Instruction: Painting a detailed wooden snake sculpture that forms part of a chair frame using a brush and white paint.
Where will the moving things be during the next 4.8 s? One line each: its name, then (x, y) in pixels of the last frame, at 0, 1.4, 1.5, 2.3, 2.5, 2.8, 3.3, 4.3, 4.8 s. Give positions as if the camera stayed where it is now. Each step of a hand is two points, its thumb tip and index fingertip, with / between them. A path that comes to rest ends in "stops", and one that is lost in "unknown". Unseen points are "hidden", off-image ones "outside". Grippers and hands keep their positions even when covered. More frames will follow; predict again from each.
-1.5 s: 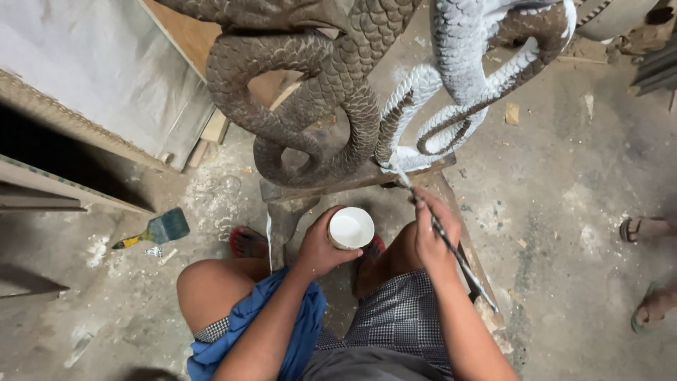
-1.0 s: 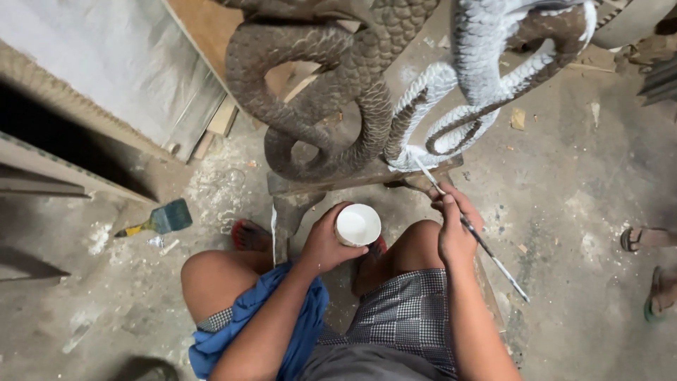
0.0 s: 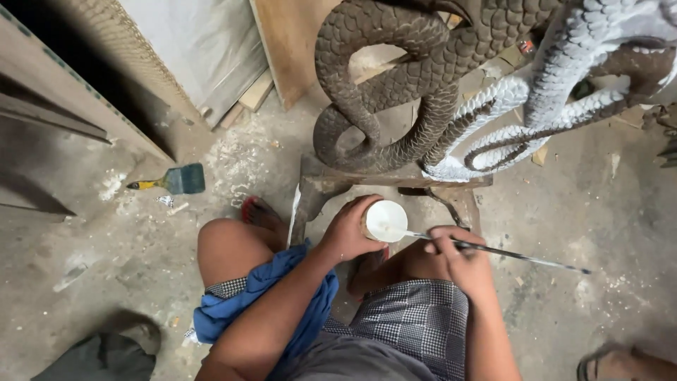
long thin paintbrush: (487, 250) (440, 244) (439, 240) (429, 239) (427, 241) (423, 240) (432, 240) (455, 247) (456, 247)
right hand: (436, 233)/(429, 236) (432, 207)/(432, 188) (435, 204)/(436, 181) (422, 207)/(433, 180) (417, 208)/(423, 187) (416, 210)/(423, 189) (424, 203)/(426, 181) (438, 206)/(435, 187) (441, 210)/(438, 192)

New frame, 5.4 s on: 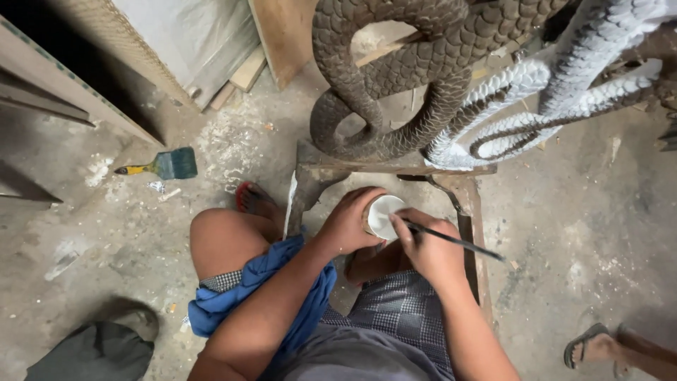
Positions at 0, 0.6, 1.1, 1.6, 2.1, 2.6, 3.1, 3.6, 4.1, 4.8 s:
paper cup of white paint: (385, 217) (386, 213) (382, 210) (379, 206) (378, 208) (374, 208) (368, 206) (369, 207) stops
long thin paintbrush: (443, 236) (514, 239) (518, 242) (514, 226) (529, 218) (531, 217) (524, 219) (512, 224) (522, 227) (459, 236)
left hand: (379, 242)/(385, 192) (385, 241)/(383, 188) (382, 235)/(378, 184) (383, 233)/(374, 181) (383, 233)/(374, 182) (380, 236)/(372, 185) (376, 233)/(367, 184) (379, 236)/(369, 185) (379, 235)/(368, 185) (383, 236)/(375, 185)
right hand: (391, 221)/(393, 222) (459, 219)/(449, 227) (469, 218)/(460, 225) (490, 189)/(481, 181) (497, 183)/(488, 176) (500, 176)/(490, 166) (493, 179)/(485, 174) (485, 183)/(479, 175) (486, 180)/(480, 168) (448, 200)/(441, 190)

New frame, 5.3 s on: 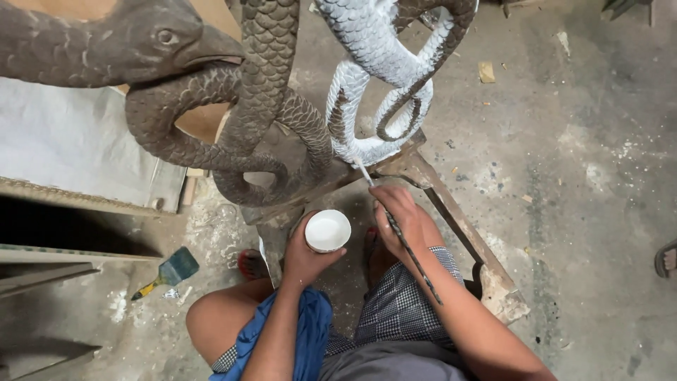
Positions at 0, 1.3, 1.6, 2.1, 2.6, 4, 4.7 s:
paper cup of white paint: (327, 232) (326, 227) (321, 222) (324, 226) (332, 217) (330, 223) (324, 216)
long thin paintbrush: (398, 230) (375, 234) (369, 230) (369, 232) (439, 218) (417, 204) (431, 205)
left hand: (346, 251)/(318, 210) (343, 247)/(315, 208) (339, 243)/(309, 205) (341, 249)/(313, 208) (345, 238)/(317, 202) (341, 246)/(317, 204) (338, 239)/(311, 200)
right hand: (379, 204)/(369, 190) (356, 208)/(352, 194) (352, 209)/(345, 191) (353, 212)/(344, 195) (415, 204)/(412, 197) (370, 207)/(368, 217) (405, 183)/(400, 167)

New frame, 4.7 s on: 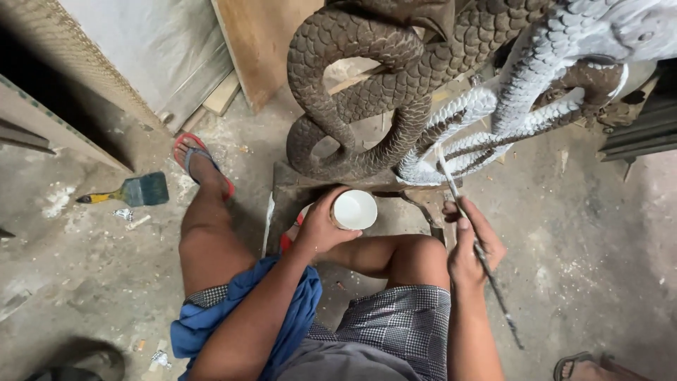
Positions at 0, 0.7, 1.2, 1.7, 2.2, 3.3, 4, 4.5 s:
long thin paintbrush: (477, 246) (461, 250) (451, 252) (444, 253) (442, 254) (400, 246) (423, 249) (431, 240)
right hand: (463, 217)/(462, 200) (444, 216)/(438, 201) (435, 219)/(430, 205) (428, 218)/(422, 202) (430, 217)/(424, 198) (397, 222)/(397, 204) (412, 205)/(412, 187) (421, 211)/(422, 191)

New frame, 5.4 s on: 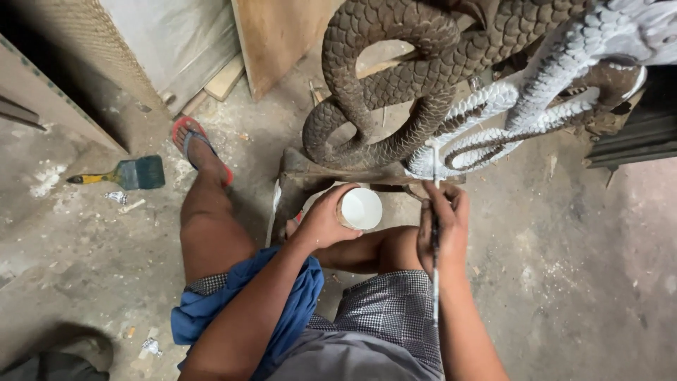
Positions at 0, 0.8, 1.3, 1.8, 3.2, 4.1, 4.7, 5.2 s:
paper cup of white paint: (360, 210) (357, 209) (358, 209) (365, 207) (360, 209) (352, 203) (351, 202) (340, 200)
long thin paintbrush: (436, 233) (444, 239) (462, 242) (469, 246) (468, 236) (531, 225) (494, 237) (459, 226)
left hand: (359, 236)/(356, 186) (357, 235)/(355, 186) (359, 236)/(354, 187) (367, 232)/(360, 184) (357, 237)/(355, 187) (358, 231)/(346, 181) (360, 231)/(346, 180) (352, 224)/(340, 182)
right hand: (423, 201)/(422, 181) (435, 204)/(431, 185) (445, 204)/(440, 186) (444, 223)/(438, 217) (416, 218)/(412, 222) (514, 184)/(505, 174) (481, 189)/(488, 166) (465, 172)/(475, 148)

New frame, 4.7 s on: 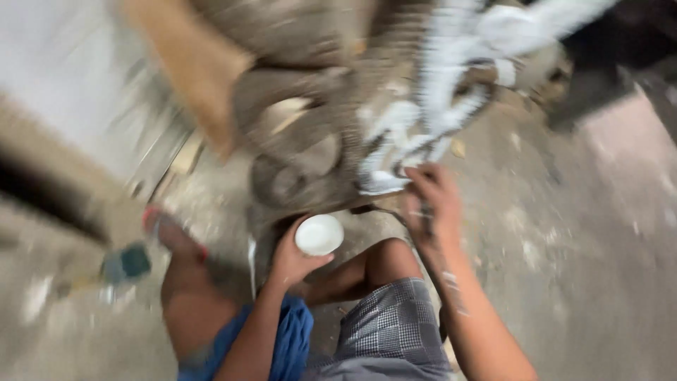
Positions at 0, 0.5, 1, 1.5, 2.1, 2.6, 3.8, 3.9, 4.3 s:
long thin paintbrush: (432, 230) (399, 230) (430, 221) (398, 235) (385, 236) (394, 238) (369, 234) (367, 232) (388, 219)
right hand: (407, 191)/(405, 170) (387, 181)/(387, 160) (415, 182)/(406, 167) (383, 199)/(378, 179) (370, 203)/(369, 173) (385, 206)/(384, 182) (373, 209)/(361, 179) (376, 211)/(359, 176) (370, 183)/(371, 168)

